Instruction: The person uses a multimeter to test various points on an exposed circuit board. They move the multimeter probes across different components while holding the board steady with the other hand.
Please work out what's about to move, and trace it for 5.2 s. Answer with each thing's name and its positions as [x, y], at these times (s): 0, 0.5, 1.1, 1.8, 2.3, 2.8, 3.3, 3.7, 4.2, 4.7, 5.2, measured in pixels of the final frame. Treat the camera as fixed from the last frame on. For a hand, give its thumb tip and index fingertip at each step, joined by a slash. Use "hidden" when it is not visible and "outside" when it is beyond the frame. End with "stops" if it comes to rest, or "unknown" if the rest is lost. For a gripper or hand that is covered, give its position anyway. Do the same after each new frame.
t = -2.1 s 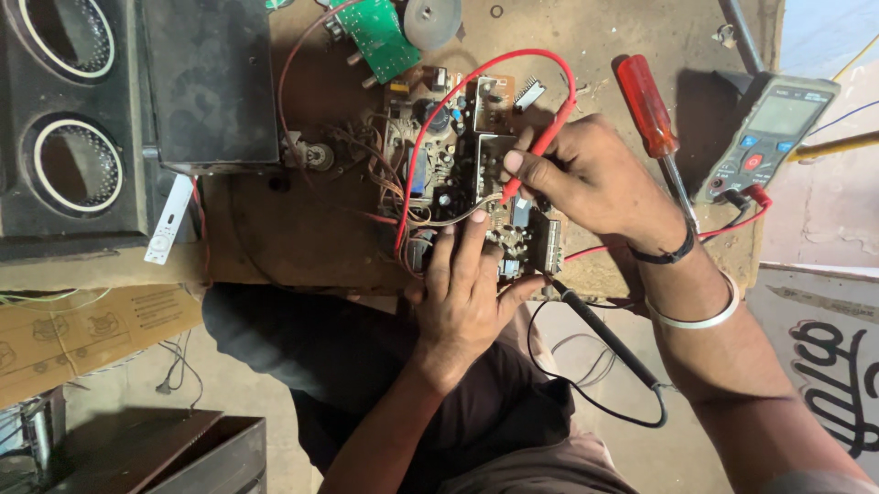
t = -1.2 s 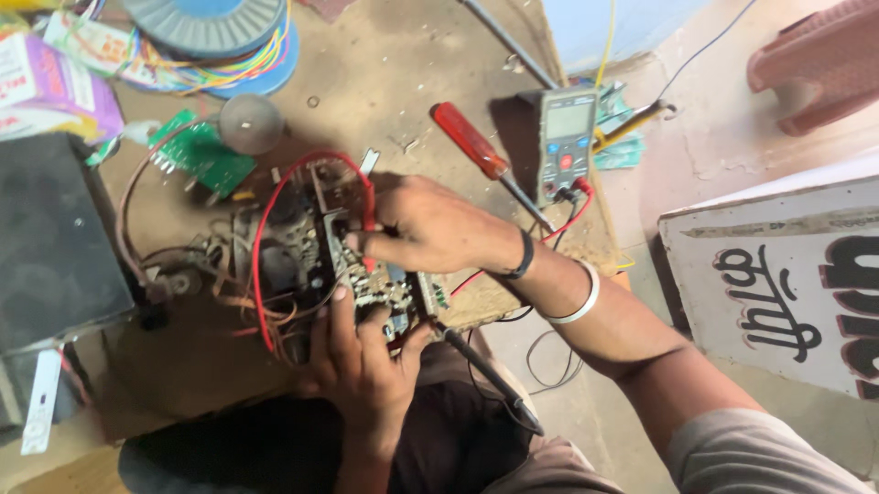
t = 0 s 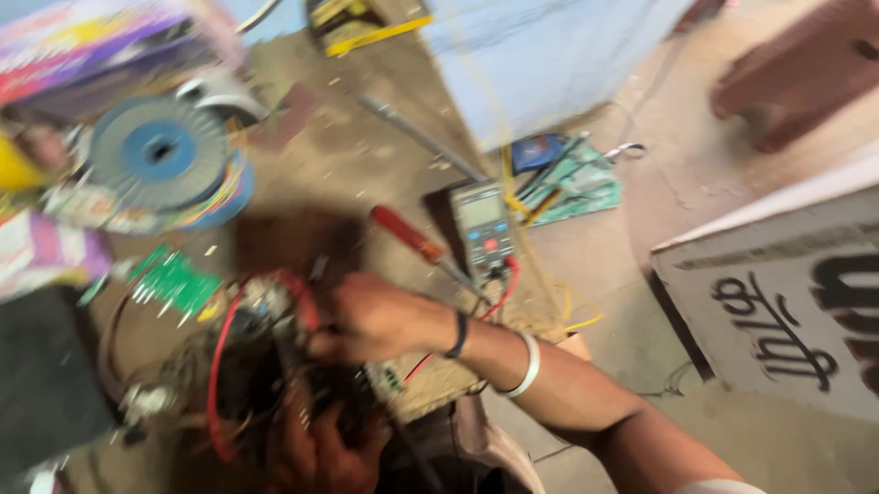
red multimeter probe: [305, 305] [362, 248] [374, 232] [382, 216] [363, 220] [356, 235] [363, 216] [370, 204] [372, 200] [379, 204] [366, 211]
small IC chip with metal tab: [319, 268] [319, 268] [319, 268] [319, 268] [319, 268] [327, 259] [335, 250] [344, 230] [343, 225] [345, 221] [340, 229]
left hand: [379, 410]/[336, 408] [403, 387]/[361, 387] [411, 383]/[364, 380] [408, 387]/[362, 378] [408, 386]/[360, 378] [409, 381]/[364, 377] [412, 382]/[368, 378] [415, 384]/[368, 374] [417, 382]/[370, 374] [414, 393]/[371, 383] [394, 401]/[352, 398]
right hand: [320, 346]/[341, 331] [341, 261]/[353, 274] [357, 240]/[374, 247] [365, 220]/[371, 231] [334, 230]/[333, 216] [351, 258]/[336, 240] [346, 245]/[344, 220] [354, 218]/[356, 200] [358, 211]/[360, 197] [351, 226]/[357, 202] [340, 240]/[340, 209]

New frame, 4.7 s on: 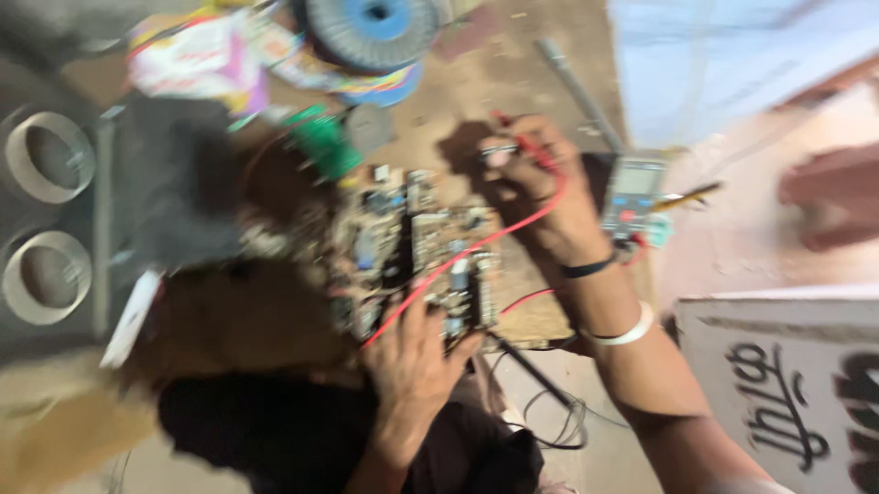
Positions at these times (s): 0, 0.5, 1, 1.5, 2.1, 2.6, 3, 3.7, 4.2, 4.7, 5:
red multimeter probe: [530, 147] [506, 151] [513, 156] [524, 145] [527, 137] [529, 139] [519, 151] [519, 148] [517, 151] [523, 147] [531, 142]
small IC chip with metal tab: [497, 151] [480, 159] [485, 159] [498, 157] [504, 153] [501, 147] [498, 156] [505, 153] [503, 156] [505, 152] [506, 149]
left hand: [476, 337]/[438, 314] [459, 336]/[419, 320] [457, 337]/[423, 316] [487, 326]/[445, 307] [496, 323]/[450, 304] [491, 322]/[447, 304] [486, 327]/[443, 304] [489, 326]/[444, 305] [489, 328]/[442, 306] [491, 324]/[445, 306] [497, 322]/[452, 303]
right hand: [496, 159]/[508, 139] [473, 170]/[483, 141] [486, 175]/[488, 146] [508, 163]/[507, 135] [520, 151]/[515, 137] [504, 156]/[512, 124] [493, 163]/[500, 142] [487, 159]/[498, 138] [490, 159]/[495, 137] [502, 156]/[503, 133] [504, 150]/[511, 128]

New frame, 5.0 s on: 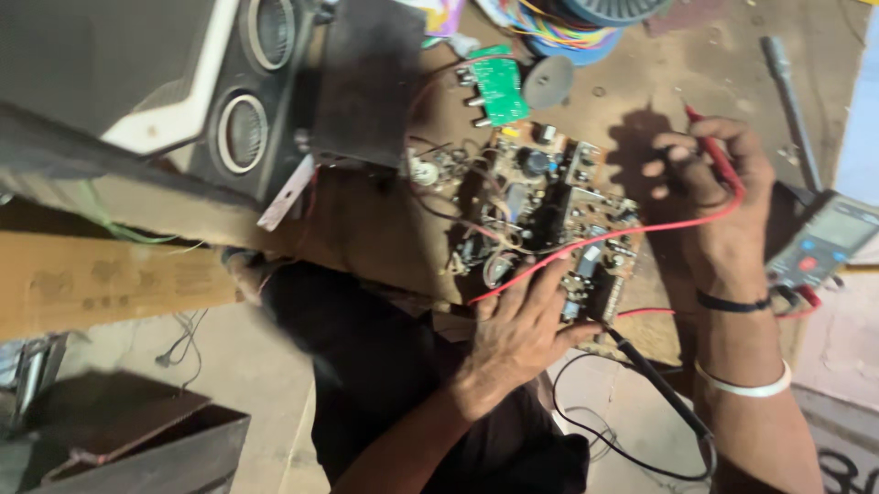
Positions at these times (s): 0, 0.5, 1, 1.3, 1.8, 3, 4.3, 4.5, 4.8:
red multimeter probe: [716, 152] [724, 146] [723, 147] [727, 147] [732, 144] [698, 164] [682, 162] stops
right hand: [680, 152]/[697, 131] [678, 163]/[706, 131] [674, 152]/[703, 132] [678, 153]/[710, 127] [690, 154]/[721, 131] [677, 162]/[677, 161] [675, 152]/[632, 169] [667, 159]/[625, 180] [679, 154]/[628, 179]

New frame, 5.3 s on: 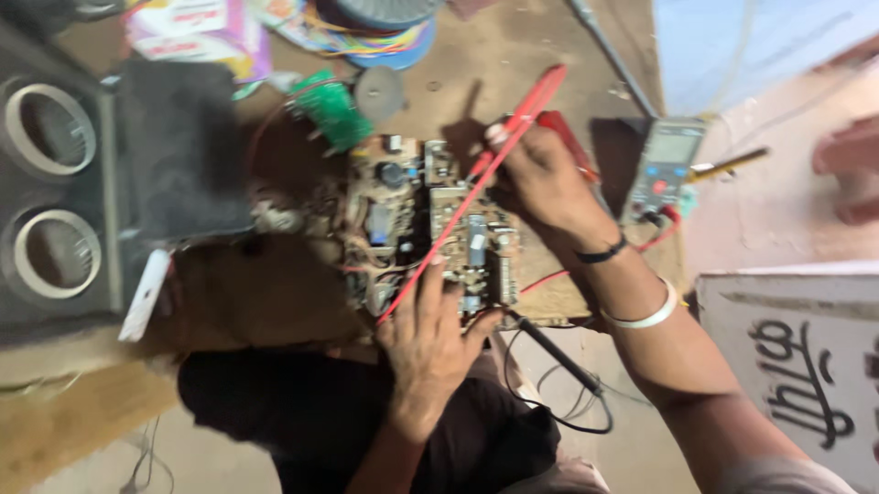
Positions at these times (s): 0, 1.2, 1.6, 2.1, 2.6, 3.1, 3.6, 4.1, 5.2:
red multimeter probe: [516, 123] [497, 131] [497, 130] [504, 124] [510, 117] stops
left hand: [498, 311]/[454, 286] [498, 305]/[454, 284] [502, 306]/[455, 284] [509, 302]/[460, 283] [513, 299]/[464, 280] [506, 300]/[459, 283] [501, 301]/[457, 280] [502, 300]/[457, 281] [512, 297]/[466, 282]
right hand: [496, 135]/[484, 166] [479, 143]/[476, 167] [479, 141]/[476, 165] [490, 128]/[479, 153] [494, 129]/[482, 149] [491, 134]/[483, 155] [484, 135]/[480, 162] [484, 137]/[480, 162] [482, 154]/[478, 137]

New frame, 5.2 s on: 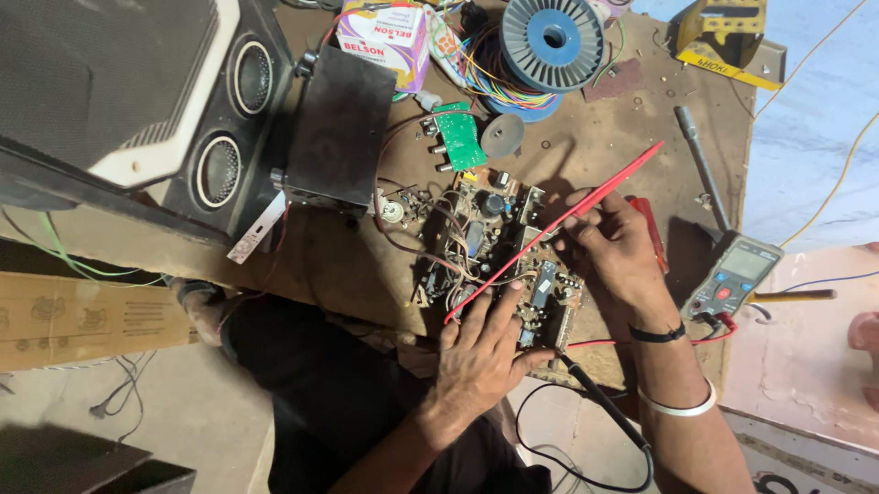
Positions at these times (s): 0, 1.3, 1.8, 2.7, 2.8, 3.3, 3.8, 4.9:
red multimeter probe: [599, 193] [592, 188] [586, 182] [612, 187] [604, 183] [579, 183] [571, 183] [570, 192]
right hand: [568, 218]/[569, 203] [562, 220]/[564, 208] [557, 217]/[559, 202] [571, 218]/[576, 201] [566, 211]/[572, 197] [550, 221]/[552, 208] stops

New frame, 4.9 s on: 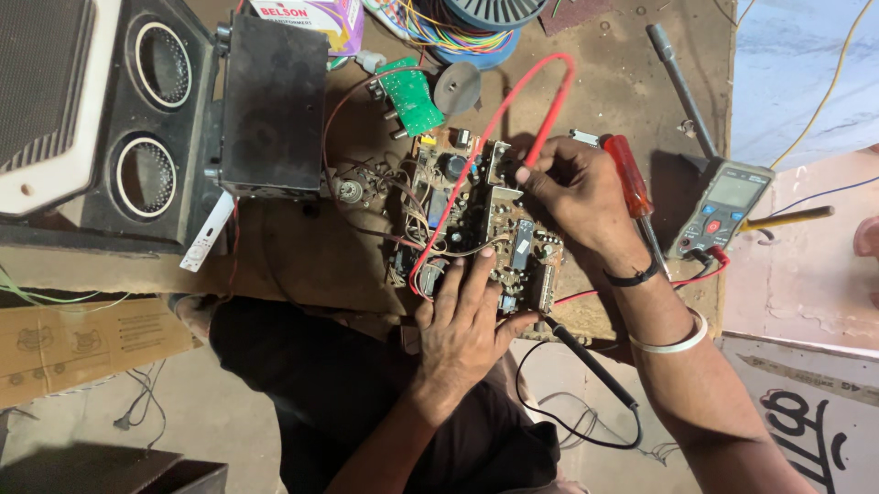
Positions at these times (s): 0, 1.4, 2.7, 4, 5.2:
red multimeter probe: [541, 137] [607, 191] [555, 171] [577, 160] [560, 178]
right hand: [519, 175]/[522, 161] [601, 202]/[582, 202] [528, 172]/[528, 188] [556, 160]/[559, 178] [540, 179]/[543, 204]

